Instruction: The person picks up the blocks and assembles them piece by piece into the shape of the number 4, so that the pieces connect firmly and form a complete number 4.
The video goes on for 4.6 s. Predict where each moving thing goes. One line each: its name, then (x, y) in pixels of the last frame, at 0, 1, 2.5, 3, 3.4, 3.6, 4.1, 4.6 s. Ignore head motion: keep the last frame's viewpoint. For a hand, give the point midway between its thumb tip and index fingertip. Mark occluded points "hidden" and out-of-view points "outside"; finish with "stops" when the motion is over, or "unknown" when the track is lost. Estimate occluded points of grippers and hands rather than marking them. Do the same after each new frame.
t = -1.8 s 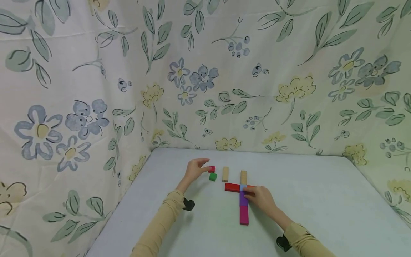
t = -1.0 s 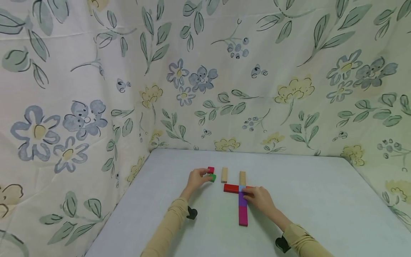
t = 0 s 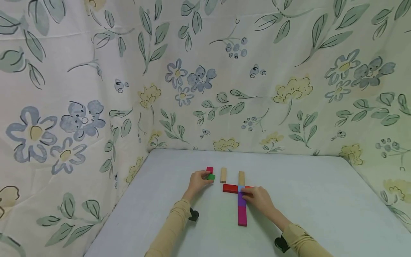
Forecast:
small green block: (211, 177) (212, 177) (216, 174) (218, 179) (218, 181) (218, 182) stops
left hand: (212, 178) (212, 179) (216, 174) (218, 179) (219, 182) (219, 182) stops

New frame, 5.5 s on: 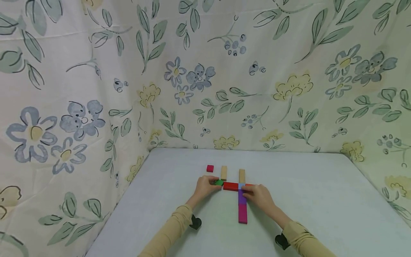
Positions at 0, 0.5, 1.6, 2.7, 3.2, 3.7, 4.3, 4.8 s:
left hand: (220, 184) (220, 185) (220, 184) (218, 163) (222, 167) (223, 172) stops

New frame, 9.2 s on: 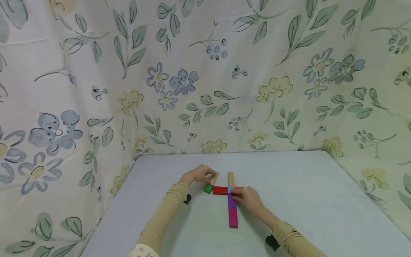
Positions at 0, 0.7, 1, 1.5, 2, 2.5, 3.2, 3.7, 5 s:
small pink-red block: hidden (198, 173) (198, 173) (198, 173) (198, 173) (198, 173) (202, 169) (211, 161) (216, 168)
left hand: (214, 180) (206, 165) (197, 163) (194, 168) (195, 172) (196, 174) (201, 170) (209, 161) (215, 168)

